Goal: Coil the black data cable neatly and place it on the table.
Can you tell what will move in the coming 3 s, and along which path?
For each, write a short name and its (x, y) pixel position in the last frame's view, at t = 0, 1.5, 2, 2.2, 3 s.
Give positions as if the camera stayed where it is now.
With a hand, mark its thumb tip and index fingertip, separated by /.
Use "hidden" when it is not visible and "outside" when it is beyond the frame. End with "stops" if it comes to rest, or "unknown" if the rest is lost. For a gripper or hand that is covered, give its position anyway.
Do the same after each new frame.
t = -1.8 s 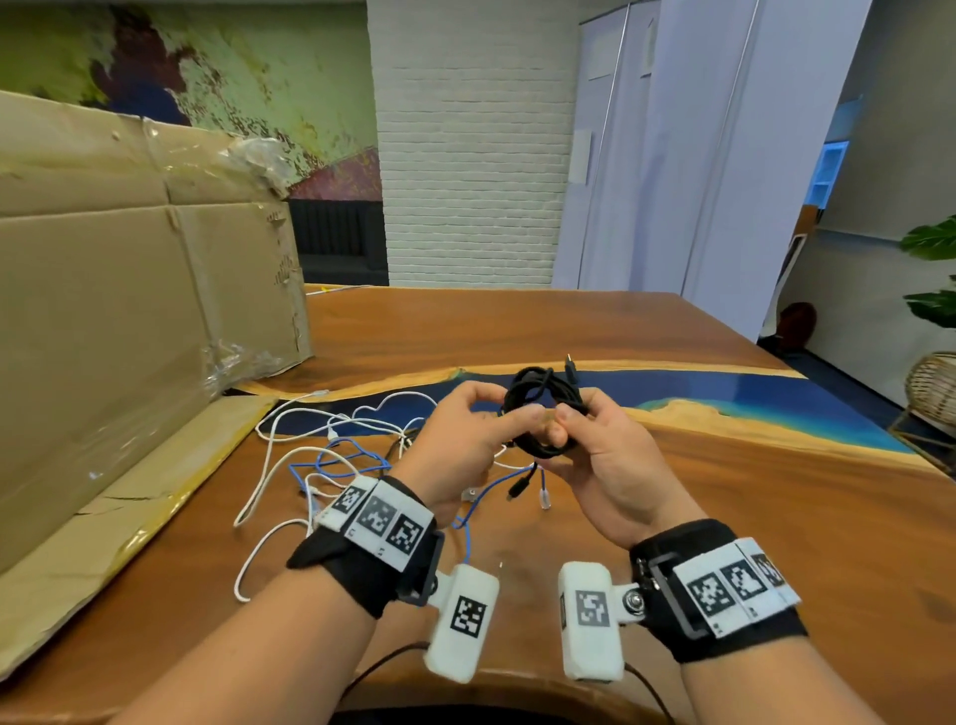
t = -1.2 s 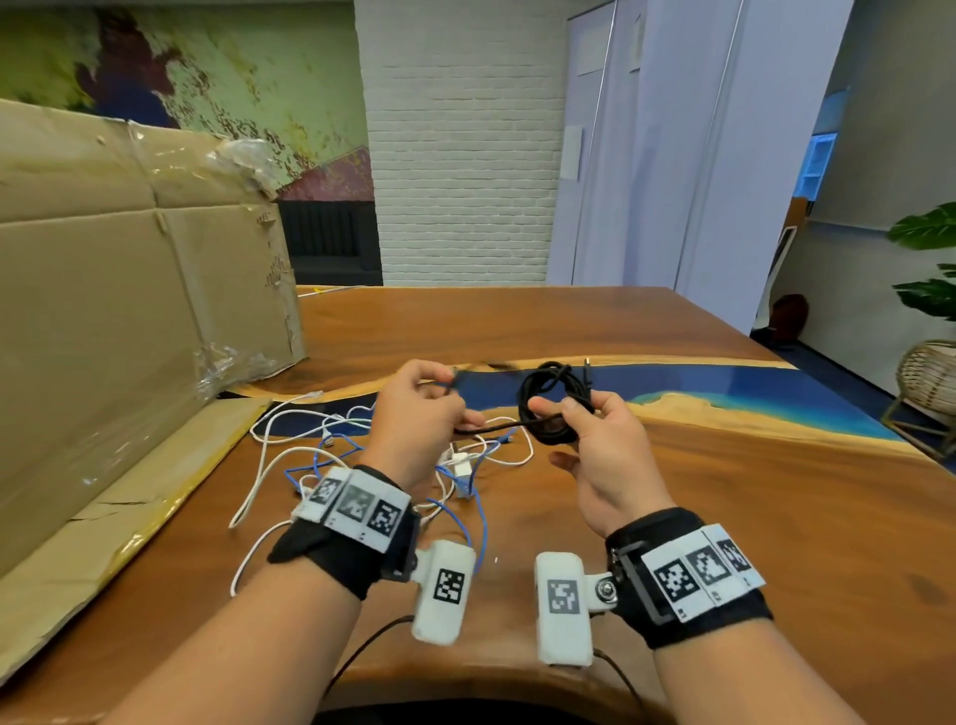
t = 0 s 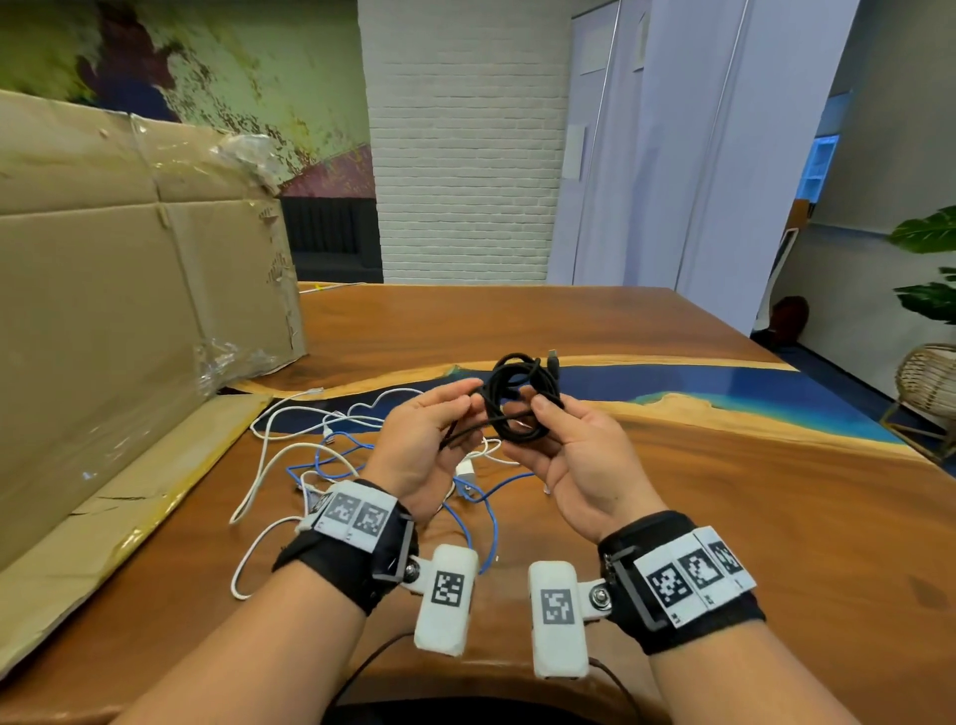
black data cable: (520, 396) (511, 414) stops
left hand: (465, 406)/(481, 389) (384, 320)/(391, 329) (439, 371)/(465, 361) (444, 390)/(451, 351) (473, 423)/(518, 407)
right hand: (535, 402)/(517, 393) (525, 419)/(510, 415) (535, 389)/(509, 393) (539, 386)/(514, 389) (530, 386)/(508, 395)

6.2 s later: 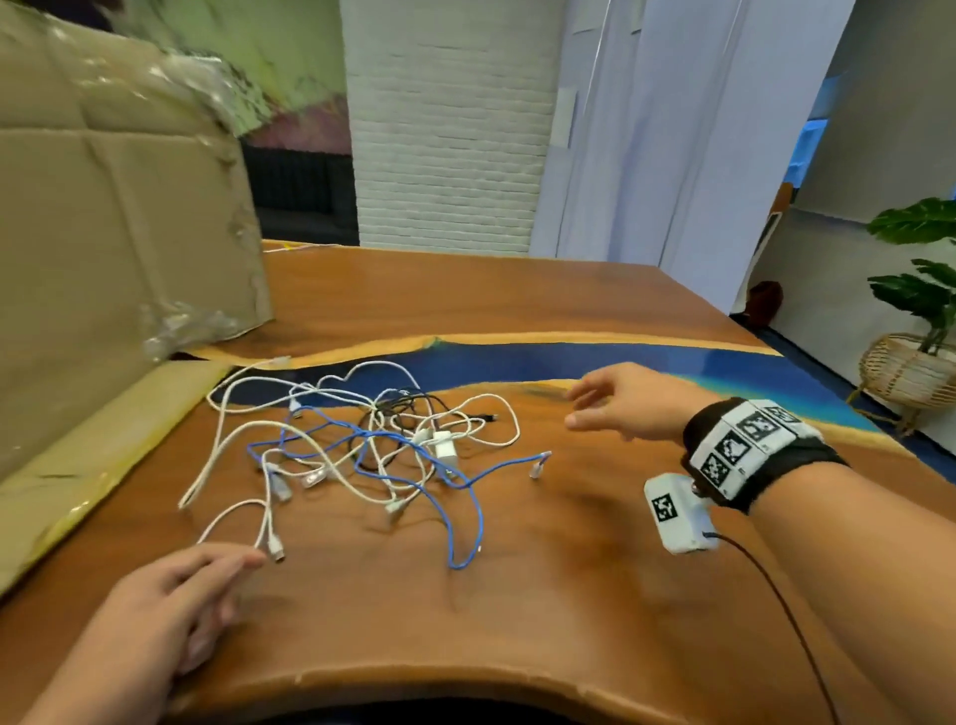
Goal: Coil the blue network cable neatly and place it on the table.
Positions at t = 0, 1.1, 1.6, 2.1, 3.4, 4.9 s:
blue network cable: (418, 475) (420, 297) (447, 359) (451, 383) (465, 400) (460, 408)

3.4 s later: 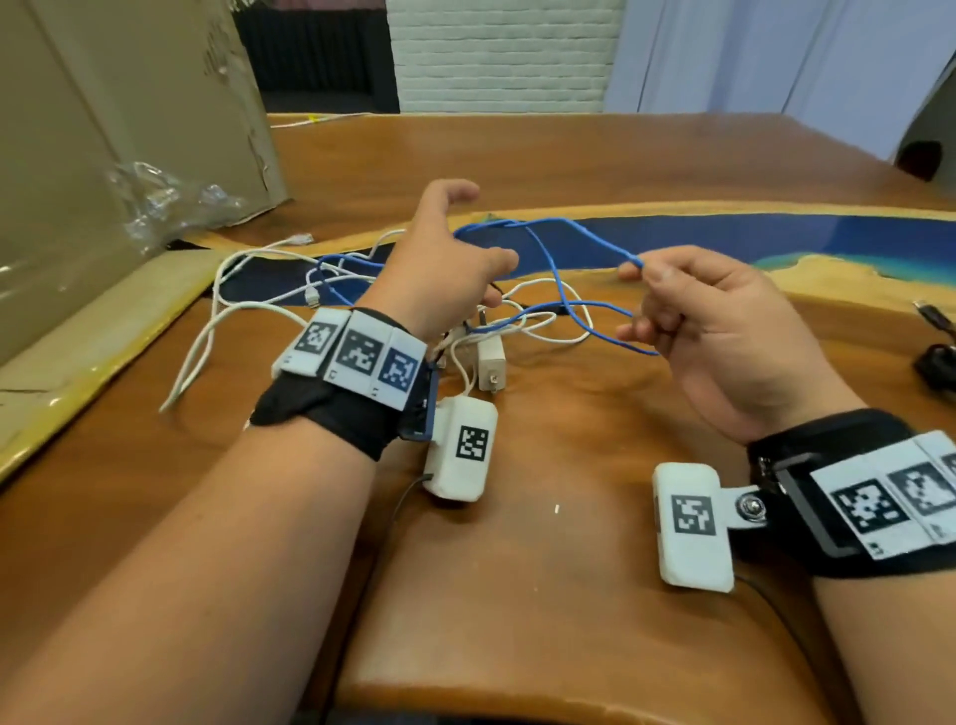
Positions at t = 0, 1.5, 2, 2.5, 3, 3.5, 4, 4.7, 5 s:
blue network cable: (553, 269) (513, 259) (592, 277) (621, 291) (565, 265) (568, 247) (530, 236) (545, 267) (551, 287)
left hand: (511, 254)/(485, 203) (395, 163)/(425, 176) (564, 249)/(584, 260) (554, 288)/(557, 289) (436, 178)/(461, 192) (367, 157)/(386, 159) (315, 182)/(312, 166) (412, 167)/(428, 173) (510, 205)/(506, 202)
right hand: (643, 267)/(622, 276) (636, 334)/(637, 341) (625, 279)/(603, 258) (644, 278)/(618, 263) (666, 326)/(643, 345) (743, 263)/(751, 263) (795, 270)/(791, 224) (677, 249)/(700, 190) (698, 229)/(667, 256)

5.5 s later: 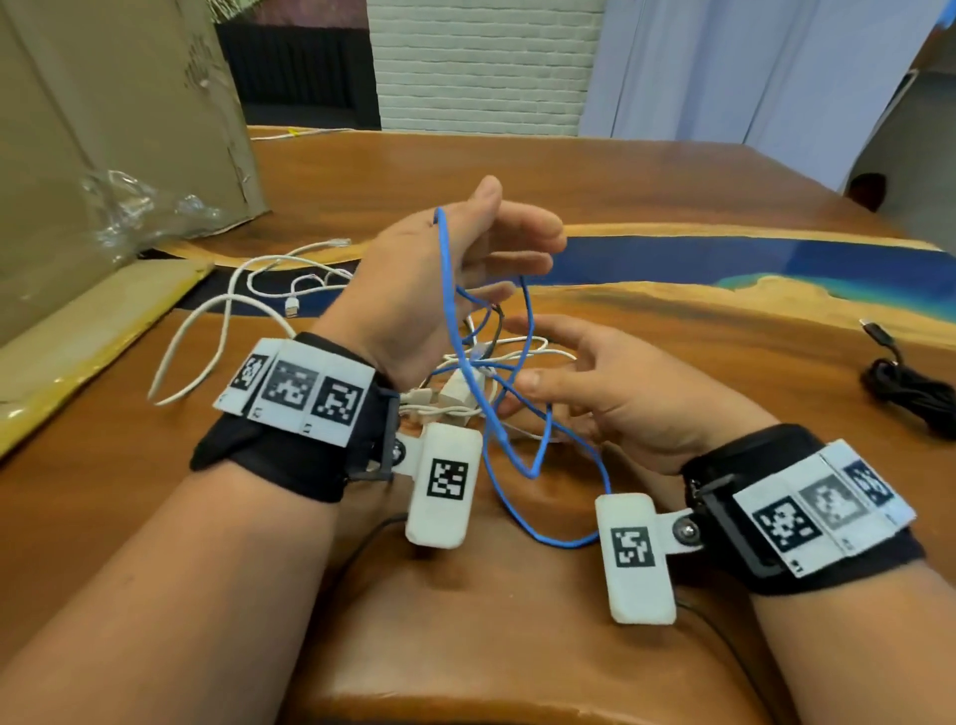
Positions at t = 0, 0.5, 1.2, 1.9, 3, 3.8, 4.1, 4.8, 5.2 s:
blue network cable: (500, 381) (577, 259) (675, 283) (611, 214) (592, 206) (598, 238) (584, 224) (562, 221) (596, 205)
tangle of white cables with charger: (426, 381) (436, 364) (491, 381) stops
left hand: (490, 189)/(548, 241) (373, 123)/(360, 179) (569, 318)/(582, 277) (580, 129)/(577, 101) (619, 81)/(621, 66) (565, 114)/(627, 93) (527, 18)/(528, 90) (506, 60)/(559, 34) (578, 48)/(600, 127)
right hand: (510, 384)/(499, 324) (647, 280)/(657, 239) (693, 288)/(737, 262) (757, 182)/(771, 133) (654, 83)/(623, 57) (592, 133)/(585, 89) (646, 122)/(654, 112) (571, 124)/(559, 153) (690, 42)/(658, 47)

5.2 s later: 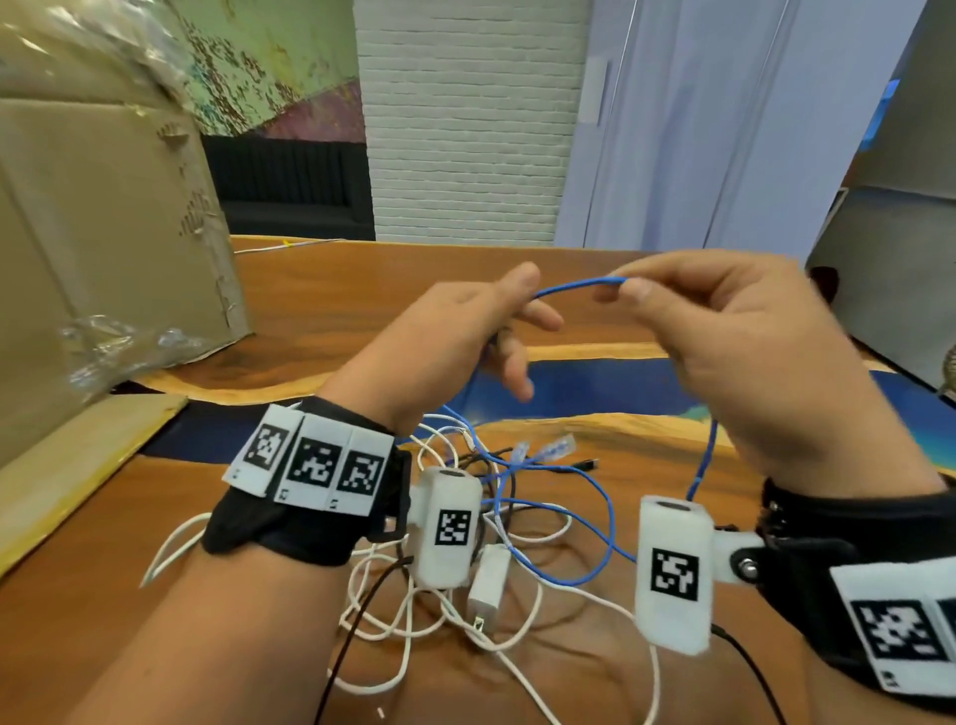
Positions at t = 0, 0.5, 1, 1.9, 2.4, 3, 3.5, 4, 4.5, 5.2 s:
blue network cable: (553, 411) (526, 384) (527, 365) (499, 381) (540, 330) (564, 375) (504, 279) (543, 317) (546, 280) (536, 265)
left hand: (529, 274)/(555, 329) (410, 190)/(421, 251) (392, 199)/(441, 174) (495, 232)/(523, 234) (526, 260)/(599, 270) (558, 289)/(550, 364) (476, 215)/(540, 205) (523, 284)/(546, 319) (518, 223)/(594, 214) (552, 280)/(563, 263)
right hand: (627, 282)/(598, 290) (641, 317)/(619, 321) (611, 350)/(586, 352) (521, 387)/(494, 404) (591, 299)/(571, 311) (597, 307)/(620, 343) (536, 372)/(498, 346) (583, 302)/(585, 360) (565, 329)/(530, 317) (571, 330)/(555, 342)

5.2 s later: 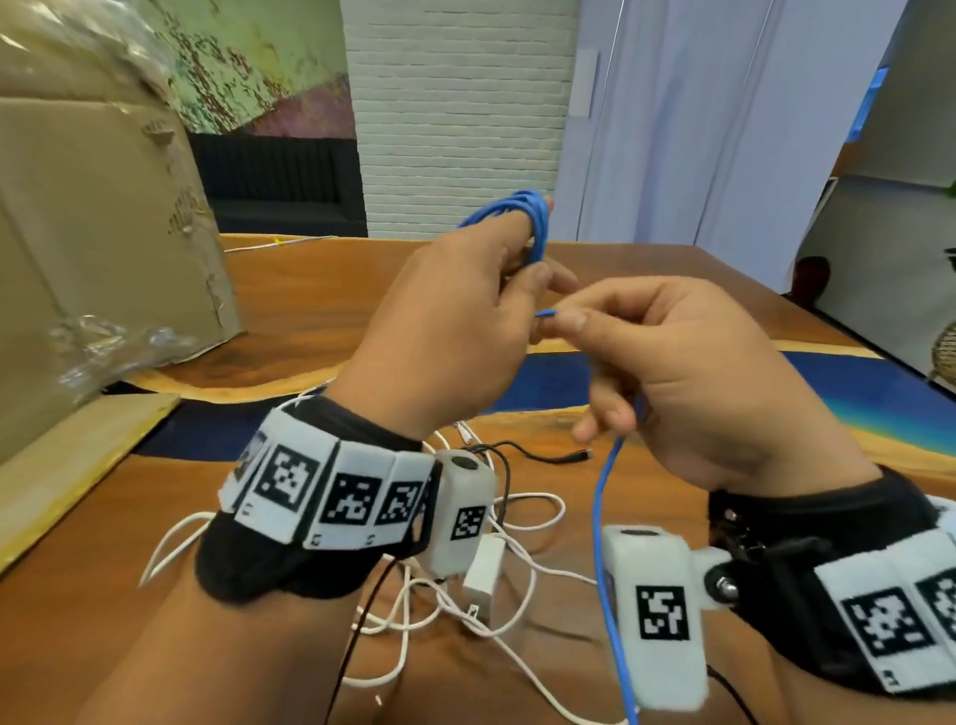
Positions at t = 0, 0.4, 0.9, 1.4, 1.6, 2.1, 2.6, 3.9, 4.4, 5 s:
blue network cable: (523, 254) (540, 321) (472, 255) (541, 350) (539, 322) (492, 290) (422, 257) (570, 346) (565, 327) (568, 346)
left hand: (538, 269)/(550, 253) (537, 266)/(556, 341) (487, 232)/(502, 212) (547, 276)/(591, 367) (526, 264)/(599, 300) (450, 215)/(531, 233) (374, 199)/(429, 196) (575, 294)/(559, 270) (557, 267)/(569, 271) (565, 280)/(573, 295)
right hand: (558, 318)/(543, 330) (612, 288)/(598, 275) (510, 410)/(466, 373) (643, 262)/(623, 300) (605, 294)/(580, 312) (538, 372)/(498, 342) (501, 360)/(492, 348) (619, 286)/(609, 281) (595, 297)/(570, 304) (559, 334)/(542, 330)

